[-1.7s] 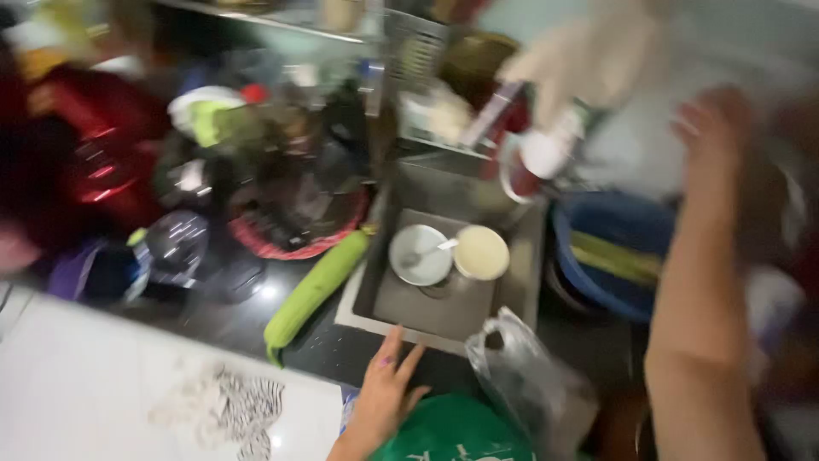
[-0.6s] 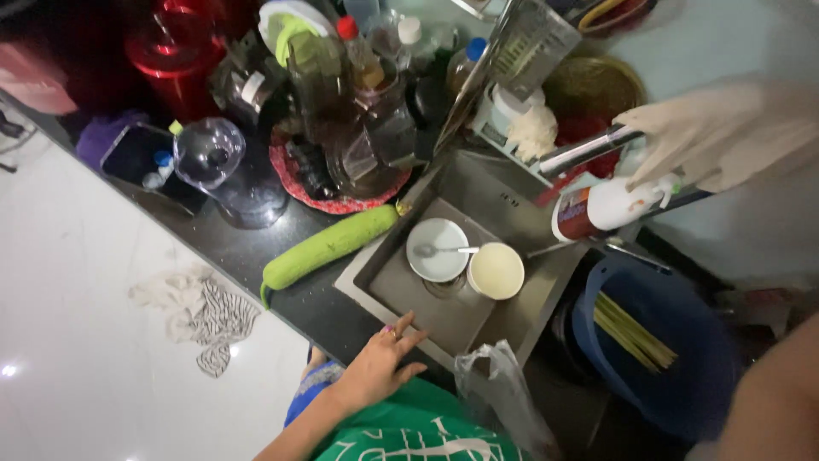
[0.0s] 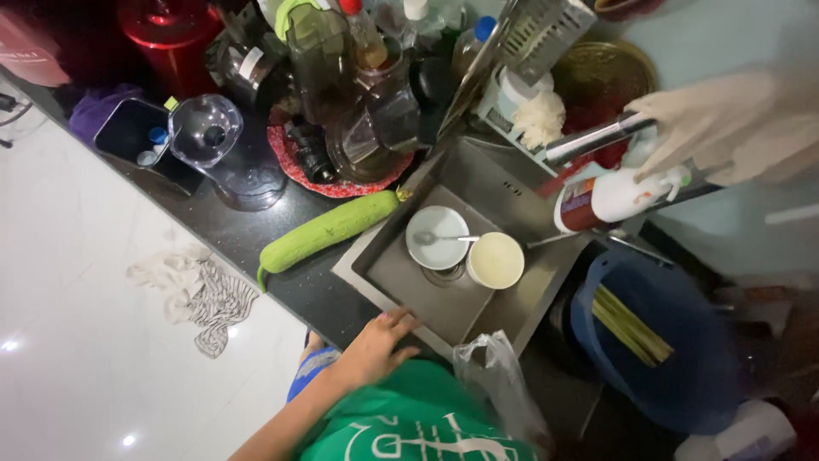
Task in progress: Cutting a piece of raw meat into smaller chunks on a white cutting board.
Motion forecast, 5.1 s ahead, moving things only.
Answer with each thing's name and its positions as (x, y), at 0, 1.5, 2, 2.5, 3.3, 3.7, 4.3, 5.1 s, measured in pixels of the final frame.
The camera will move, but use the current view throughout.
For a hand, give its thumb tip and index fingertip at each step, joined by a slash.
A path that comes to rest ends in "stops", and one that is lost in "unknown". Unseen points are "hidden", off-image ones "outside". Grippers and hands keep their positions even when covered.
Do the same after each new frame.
white cutting board: hidden hidden hidden (465, 350) (394, 311) (412, 306) (396, 303) (396, 303)
long green gourd: (330, 229) (275, 199) (270, 188) (276, 197) stops
clear plastic bag: (499, 391) (499, 391) (499, 391) (499, 391) (499, 391) (499, 391) (516, 390) (400, 291)
large piece of raw meat: hidden hidden hidden hidden hidden hidden (527, 407) (385, 315)
left hand: (413, 353)/(415, 321) (252, 211)/(260, 186) (253, 212)/(263, 186) (297, 262)/(316, 244) (333, 266)/(335, 253) (360, 268)/(355, 253) (393, 313)/(402, 301) (362, 285)/(362, 288)

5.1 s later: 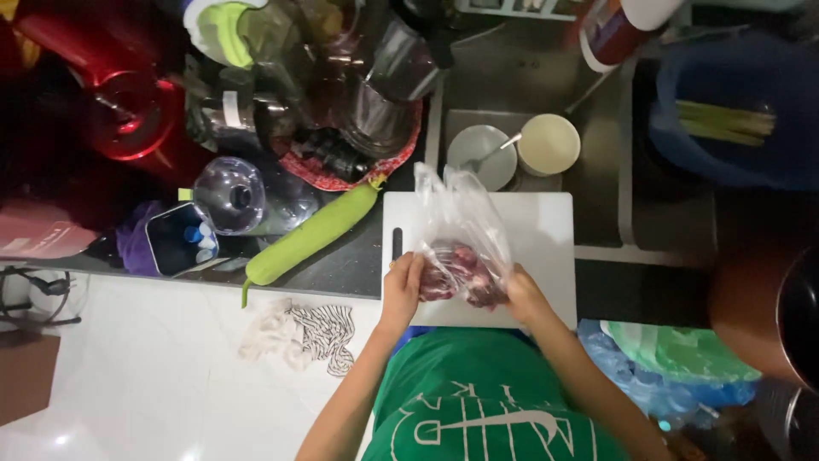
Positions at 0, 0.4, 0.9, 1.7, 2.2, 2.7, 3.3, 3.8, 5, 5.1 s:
clear plastic bag: (461, 241) (440, 250) (486, 265) (540, 268) (609, 269) (533, 268) (608, 239) hidden hidden hidden
large piece of raw meat: (461, 271) (437, 272) (437, 259) stops
left hand: (423, 259)/(425, 261) (388, 270)/(385, 259) (423, 282)/(421, 279) (546, 353)/(571, 347) (569, 311)/(599, 240) (519, 249)/(531, 236) (531, 262)/(539, 244) (423, 291)/(416, 276) (337, 312)/(332, 302) (334, 309)/(330, 295)
right hand: (497, 263)/(484, 265) (520, 282)/(493, 307) (569, 289)/(545, 310) (589, 352)/(578, 292) (646, 288)/(639, 273) (566, 285)/(569, 278) (630, 249)/(632, 235) (623, 228)/(619, 211) (450, 55)/(458, 30) (454, 60)/(463, 31)

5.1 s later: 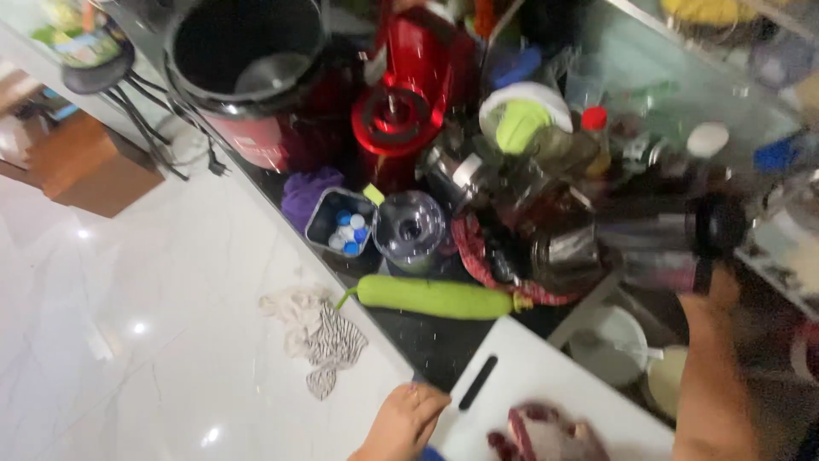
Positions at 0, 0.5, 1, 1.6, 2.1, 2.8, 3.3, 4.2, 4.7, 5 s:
large piece of raw meat: (553, 435) (553, 435) (553, 435) (553, 435) (553, 435) (558, 449) (525, 412) (529, 456) (535, 460) (538, 455)
small scrap of raw meat: (500, 446) (500, 446) (479, 441) outside outside hidden hidden hidden hidden hidden
steel kitchen knife: hidden (672, 395) outside outside outside outside outside outside outside (542, 419)
left hand: (435, 414)/(444, 401) (462, 406)/(478, 385) (469, 446)/(483, 434) outside/(487, 460) outside outside (526, 411)/(519, 391) (533, 437)/(540, 417) outside/(545, 440) outside/(545, 442)
right hand: (681, 264)/(711, 248) (659, 451)/(690, 454) outside outside outside outside outside outside outside outside

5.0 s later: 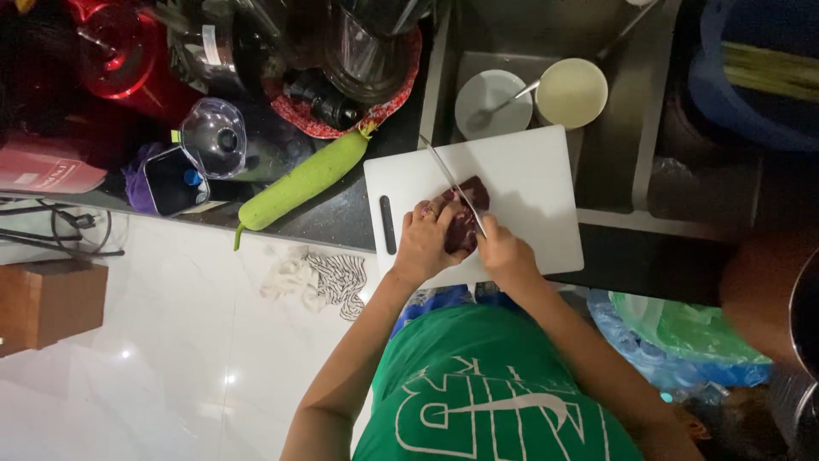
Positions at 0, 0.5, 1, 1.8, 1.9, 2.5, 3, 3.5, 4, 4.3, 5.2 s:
large piece of raw meat: (458, 218) (458, 212) (456, 222) (461, 215) (457, 225) (461, 233) (450, 219) (432, 215) (439, 211) (450, 231) (400, 225)
steel kitchen knife: (461, 195) (465, 195) (474, 212) (465, 188) (471, 210) (471, 209) (462, 208) (491, 234) (482, 226) (444, 192) (526, 217)
left hand: (464, 256)/(455, 204) (461, 250)/(455, 201) (461, 245)/(456, 204) (461, 247)/(458, 204) (460, 246)/(456, 204) (467, 265)/(472, 242) (463, 254)/(465, 229) (441, 230)/(420, 176) (449, 242)/(429, 189) (458, 255)/(450, 220) (463, 205)/(461, 192)
right hand: (482, 243)/(490, 226) (493, 251)/(500, 243) (492, 252)/(503, 241) (486, 243)/(496, 234) (488, 254)/(498, 244) (494, 253)/(499, 237) (491, 251)/(498, 238) (515, 270)/(524, 259) (497, 256)/(507, 240) (470, 232)/(476, 206) (534, 272)/(539, 262)

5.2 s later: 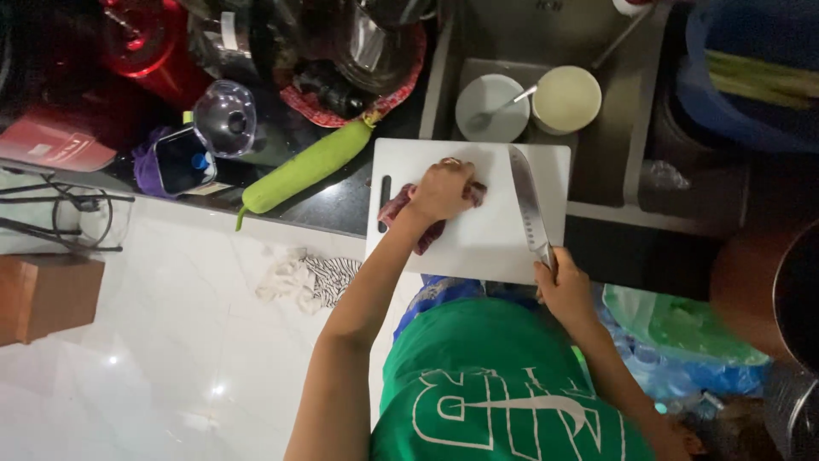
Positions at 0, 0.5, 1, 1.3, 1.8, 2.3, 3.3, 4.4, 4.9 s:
steel kitchen knife: (530, 211) (523, 215) (529, 211) (528, 210) (515, 223) (511, 237) (525, 230) (502, 211) (495, 208)
cut chunk of raw meat: (471, 193) (473, 200) (481, 205) (489, 217) (485, 218) (483, 223) (490, 217) (498, 210) (493, 210)
left hand: (468, 197)/(467, 185) (460, 209)/(463, 192) (474, 215)/(471, 202) (498, 231)/(490, 225) (487, 236)/(489, 212) (472, 237)/(478, 209) (485, 225)/(494, 220) (500, 226)/(500, 205) (495, 226)/(491, 205)
right hand: (536, 265)/(541, 256) (538, 265)/(545, 242) (546, 260)/(551, 239) (545, 259)/(552, 237) (537, 276)/(541, 256) (528, 291)/(537, 269) (536, 286)/(546, 266) (537, 249)/(544, 242) (530, 243)/(533, 236)

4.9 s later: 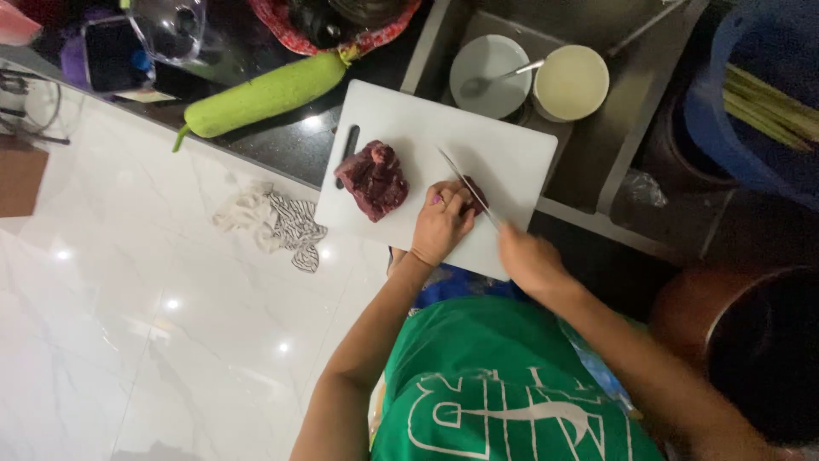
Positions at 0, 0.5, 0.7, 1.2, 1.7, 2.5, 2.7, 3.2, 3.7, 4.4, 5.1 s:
steel kitchen knife: (473, 192) (456, 173) (471, 203) (467, 203) (462, 199) (450, 185) (452, 173) (471, 205) (483, 199) (459, 200) (450, 173)
cut chunk of raw meat: (470, 196) (454, 192) (455, 199) (455, 210) (453, 213) (447, 213) (453, 212) (463, 210) (456, 202) stops
left hand: (469, 213)/(469, 191) (460, 210)/(461, 193) (457, 209)/(454, 194) (459, 218)/(454, 205) (454, 217)/(447, 206) (445, 222)/(444, 206) (442, 223)/(449, 208) (457, 227)/(461, 216) (450, 216)/(453, 194) (447, 207)/(446, 197) (449, 215)/(445, 203)
right hand: (502, 236)/(506, 228) (493, 227)/(498, 215) (498, 246)/(508, 234) (494, 247)/(500, 229) (489, 241)/(495, 221) (475, 231)/(483, 223) (472, 219)/(482, 209) (490, 253)/(499, 243) (492, 251)/(503, 244) (476, 252)/(485, 248) (465, 229)/(473, 217)

